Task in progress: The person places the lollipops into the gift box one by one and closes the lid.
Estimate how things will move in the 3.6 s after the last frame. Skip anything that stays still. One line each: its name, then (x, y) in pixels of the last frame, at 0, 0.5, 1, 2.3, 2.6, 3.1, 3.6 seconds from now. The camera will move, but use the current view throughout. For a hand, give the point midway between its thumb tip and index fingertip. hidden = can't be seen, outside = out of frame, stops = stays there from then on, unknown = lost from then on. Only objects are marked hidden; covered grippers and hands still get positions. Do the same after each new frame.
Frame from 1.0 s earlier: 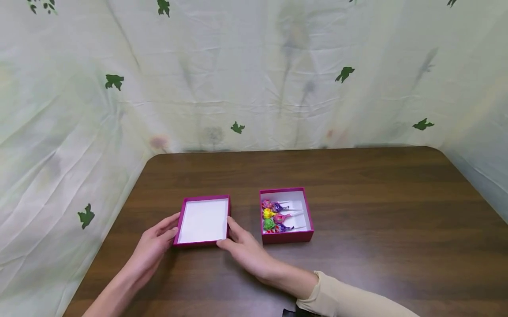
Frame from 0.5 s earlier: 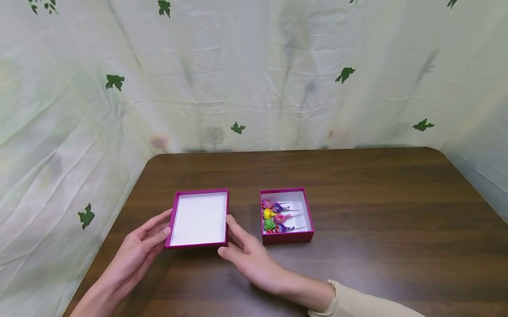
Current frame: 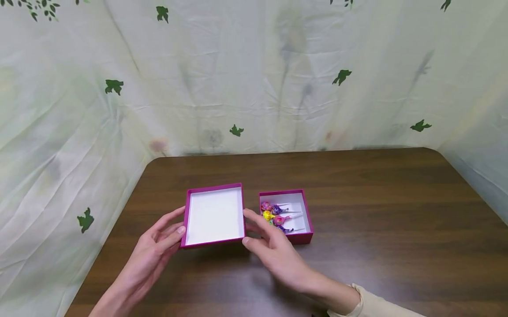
magenta square box lid: (214, 216) (243, 209) (270, 204) (286, 202) (285, 205) (286, 210) hidden
left hand: (179, 217) (206, 209) (235, 204) (253, 198) (254, 202) (255, 209) unknown
right hand: (234, 224) (265, 213) (292, 201) (305, 194) (301, 198) (299, 204) unknown

